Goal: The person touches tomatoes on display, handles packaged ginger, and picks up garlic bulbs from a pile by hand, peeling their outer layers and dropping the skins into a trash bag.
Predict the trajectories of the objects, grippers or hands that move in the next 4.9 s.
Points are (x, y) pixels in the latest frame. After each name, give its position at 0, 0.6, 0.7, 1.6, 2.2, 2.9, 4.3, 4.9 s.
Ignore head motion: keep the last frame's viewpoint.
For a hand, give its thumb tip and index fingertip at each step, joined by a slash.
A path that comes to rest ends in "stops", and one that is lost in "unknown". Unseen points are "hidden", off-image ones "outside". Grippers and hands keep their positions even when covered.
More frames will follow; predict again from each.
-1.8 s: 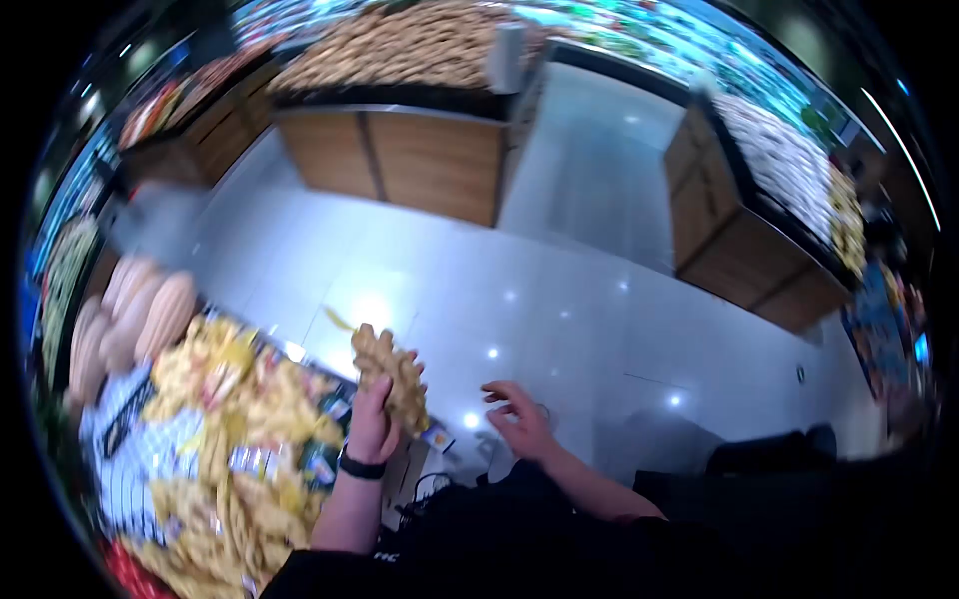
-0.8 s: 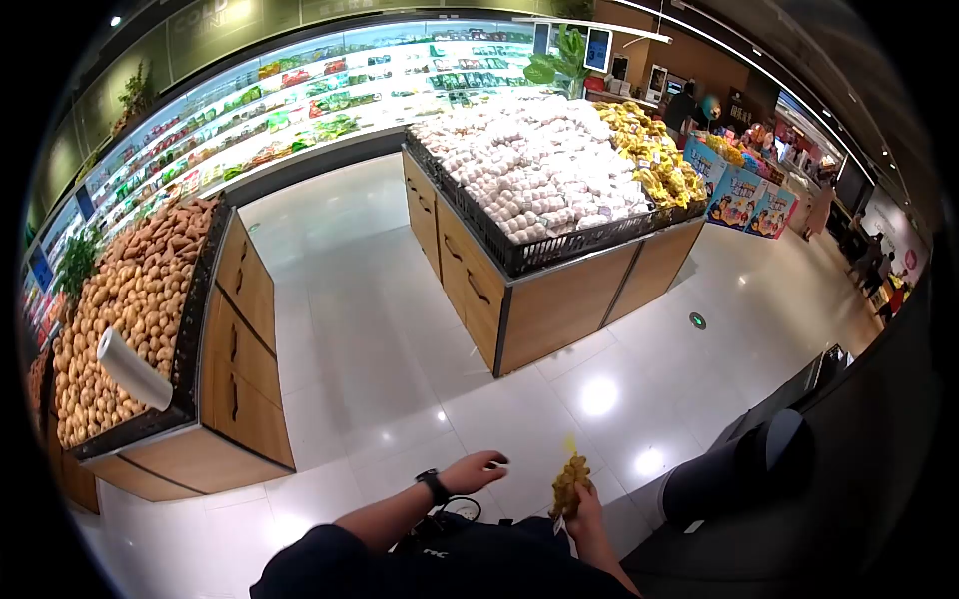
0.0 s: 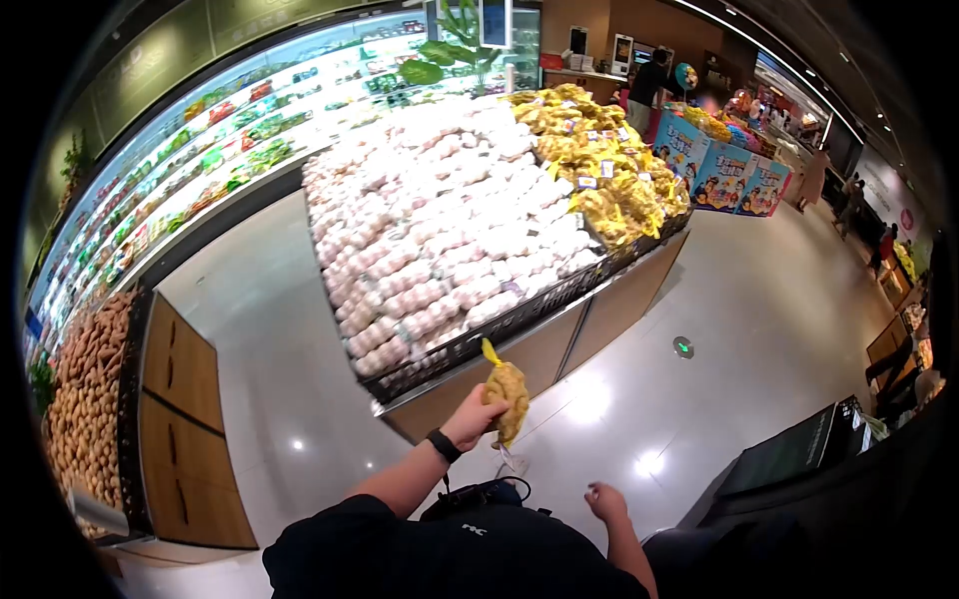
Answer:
yellow mesh bag of ginger: (506, 398) (561, 102) (570, 106) hidden hidden hidden hidden hidden
left hand: (510, 401)/(505, 387) (578, 116)/(559, 116) (611, 134)/(595, 129) (722, 199)/(720, 198) (685, 209)/(683, 214) (631, 163)/(630, 168) (565, 108)/(562, 110) (535, 100)/(529, 106)
right hand: (585, 496)/(591, 487) (663, 434)/(664, 438) (675, 421)/(676, 425) (745, 293)/(744, 296) (740, 228)/(739, 230) (684, 188)/(684, 191) (519, 115)/(511, 110) (518, 97)/(515, 99)

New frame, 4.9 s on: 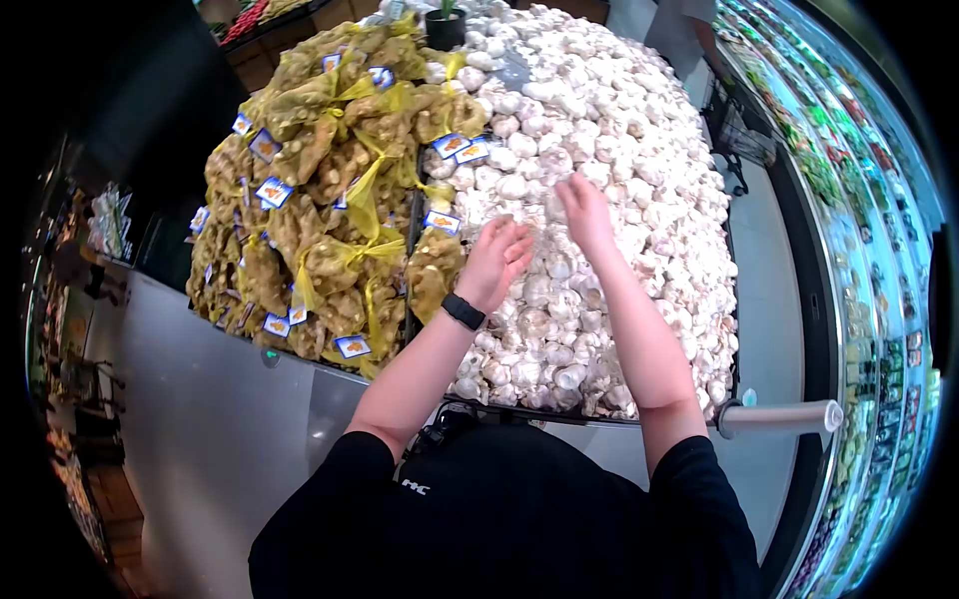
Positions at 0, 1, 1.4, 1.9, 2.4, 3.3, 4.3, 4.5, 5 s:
handful of white garlic skins: hidden (474, 269) (496, 275) (491, 274) (458, 289) (392, 319) hidden hidden (471, 326)
left hand: (507, 223)/(517, 221) (454, 246)/(462, 250) (468, 232)/(495, 234) (474, 236)/(488, 235) (464, 232)/(481, 228) (384, 298)/(391, 300) (426, 282)/(446, 284) (455, 274)/(475, 277) (460, 299)/(468, 308)
right hand: (558, 188)/(566, 193) (489, 209)/(479, 206) (498, 263)/(492, 259) (491, 274)/(481, 262) (482, 255)/(474, 234) (436, 246)/(421, 230) (414, 334)/(404, 321) (451, 307)/(449, 298) (533, 227)/(516, 225)

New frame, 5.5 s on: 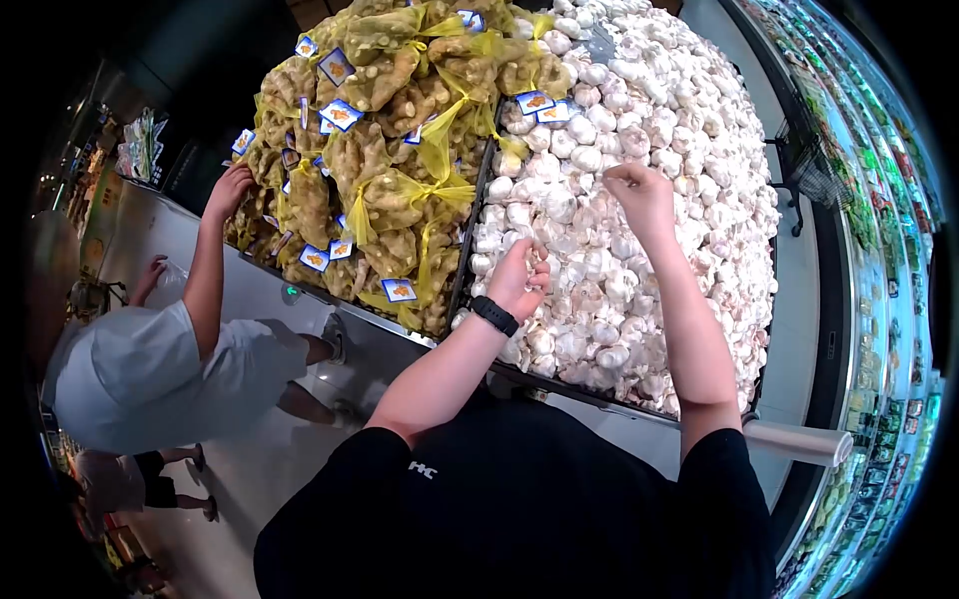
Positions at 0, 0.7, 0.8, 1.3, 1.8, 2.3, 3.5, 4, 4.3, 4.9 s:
handful of white garlic skins: (533, 267) (509, 253) (511, 257) (514, 259) (516, 261) (530, 274) (543, 258) (546, 286) (550, 290) hidden
left hand: (529, 238)/(535, 246) (503, 220)/(505, 227) (503, 223)/(505, 231) (513, 212)/(531, 219) (511, 228)/(517, 238) (527, 236)/(534, 249) (545, 226)/(547, 240) (552, 250)/(554, 265) (557, 256)/(558, 269) (631, 253)/(652, 270)
right hand: (601, 191)/(598, 184) (565, 265)/(564, 259) (565, 261)/(564, 259) (529, 248)/(527, 235) (565, 339)/(560, 315) (572, 286)/(572, 278) (659, 387)/(674, 376) (644, 357)/(650, 344) (637, 355)/(647, 348) (646, 286)/(644, 292)

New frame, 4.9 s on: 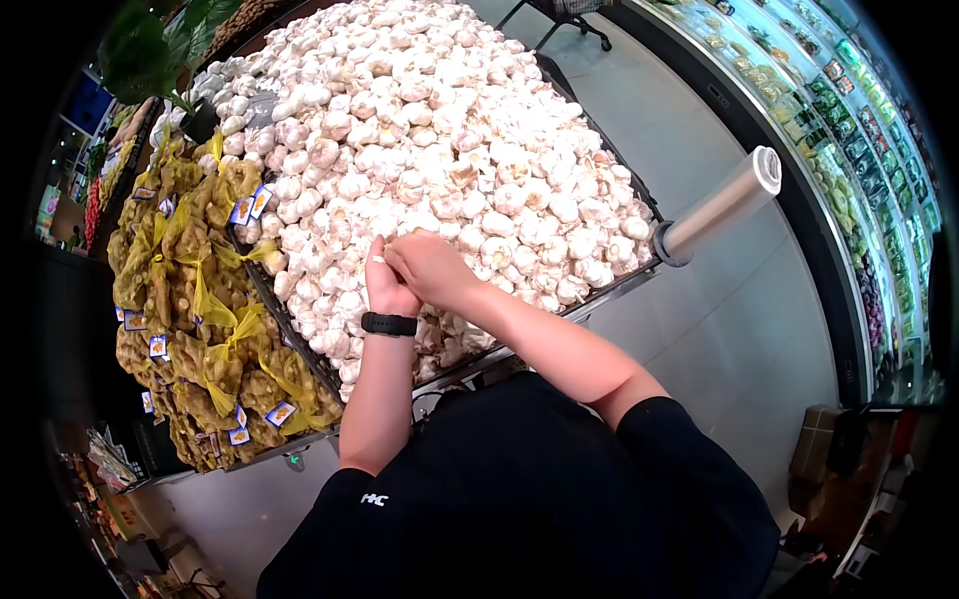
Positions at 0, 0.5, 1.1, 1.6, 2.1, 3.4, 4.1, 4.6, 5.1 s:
handful of white garlic skins: hidden hidden (393, 295) (388, 288) (468, 223) (728, 105) (581, 122) (584, 175) hidden
handful of white garlic skins: hidden hidden hidden hidden (502, 118) (786, 104) (601, 62) (564, 137) hidden
black plastic trash bag: (557, 81) (557, 81) (557, 81) (557, 81) (557, 81) (557, 81) (557, 81) (557, 81) (577, 114)
left hand: (377, 237)/(405, 230) (376, 230)/(399, 221) (358, 255)/(372, 250) (355, 253)/(368, 250) (437, 190)/(451, 188) (713, 87)/(719, 93) (564, 121)/(571, 120) (598, 160)/(598, 170) (587, 103)/(583, 109)
right hand: (392, 255)/(400, 258) (407, 255)/(403, 247) (519, 132)/(529, 106) (535, 120)/(532, 113) (493, 118)/(493, 124) (784, 90)/(779, 93) (589, 59)/(593, 60) (556, 134)/(557, 138) (581, 104)/(574, 109)

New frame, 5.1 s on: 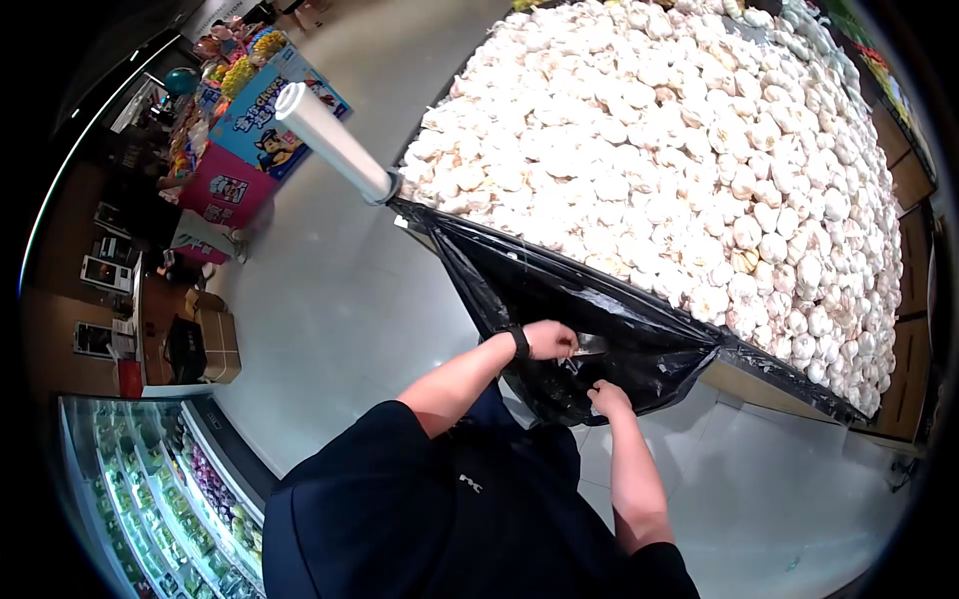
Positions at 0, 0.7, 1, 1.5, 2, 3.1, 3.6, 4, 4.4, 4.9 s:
black plastic trash bag: (577, 341) (559, 328) (559, 328) (559, 328) (559, 328) (559, 328) (559, 328) (559, 328) (586, 347) (600, 348)
left hand: (569, 344)/(570, 339) (511, 159)/(515, 155) (493, 146)/(494, 142) (545, 345)/(557, 339) (541, 149)/(540, 133) (555, 328)/(562, 323) (509, 214)/(520, 205) (521, 222)/(521, 221) (548, 302)/(558, 303) (578, 440)/(587, 425)
right hand: (591, 391)/(597, 387) (595, 195)/(601, 180) (573, 133)/(590, 124) (584, 126)/(585, 127) (598, 107)/(604, 110) (594, 159)/(586, 145) (613, 191)/(619, 190) (600, 350)/(609, 338) (600, 422)/(598, 422) (746, 350)/(754, 341)

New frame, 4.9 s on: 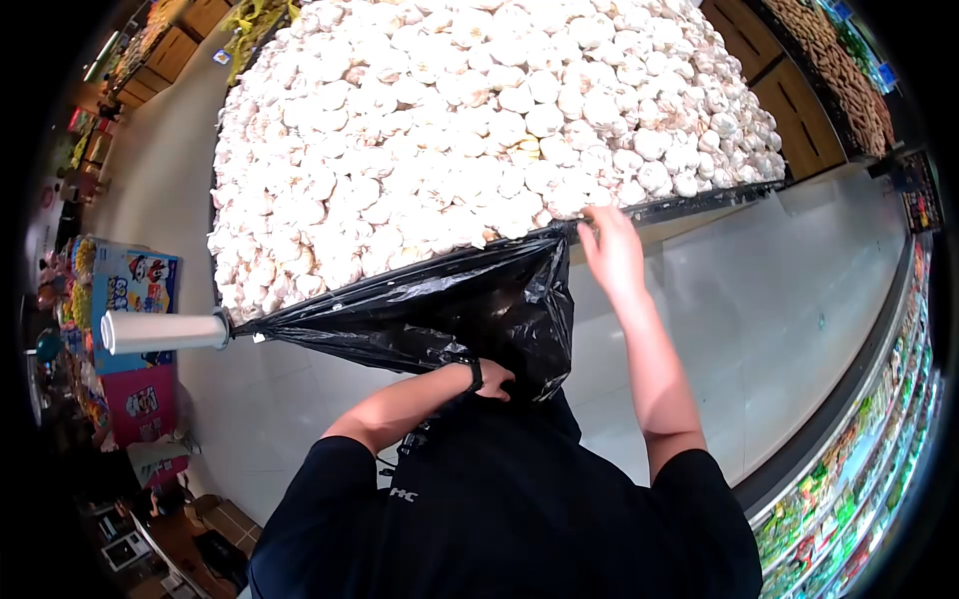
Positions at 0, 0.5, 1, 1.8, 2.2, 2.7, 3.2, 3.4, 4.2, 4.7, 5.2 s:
black plastic trash bag: (472, 314) (455, 325) (447, 346) (516, 339) (548, 314) (651, 284) (646, 283) (646, 285) (513, 351) (569, 311) (599, 274)
left hand: (512, 401)/(514, 381) (523, 416)/(517, 409) (529, 440)/(524, 423) (552, 430)/(549, 405) (591, 411)/(571, 387) (718, 282)/(710, 259) (731, 266)/(723, 249) (689, 267)/(680, 250) (598, 401)/(594, 390) (618, 386)/(610, 365) (657, 327)/(640, 306)
right hand: (579, 231)/(582, 217) (577, 180)/(577, 178) (583, 169)/(583, 163) (730, 192)/(735, 174) (734, 167)/(721, 157) (758, 159)/(757, 155) (739, 179)/(740, 175) (739, 174)/(739, 173) (494, 327)/(490, 325) (731, 103)/(736, 88) (725, 76)/(725, 78)

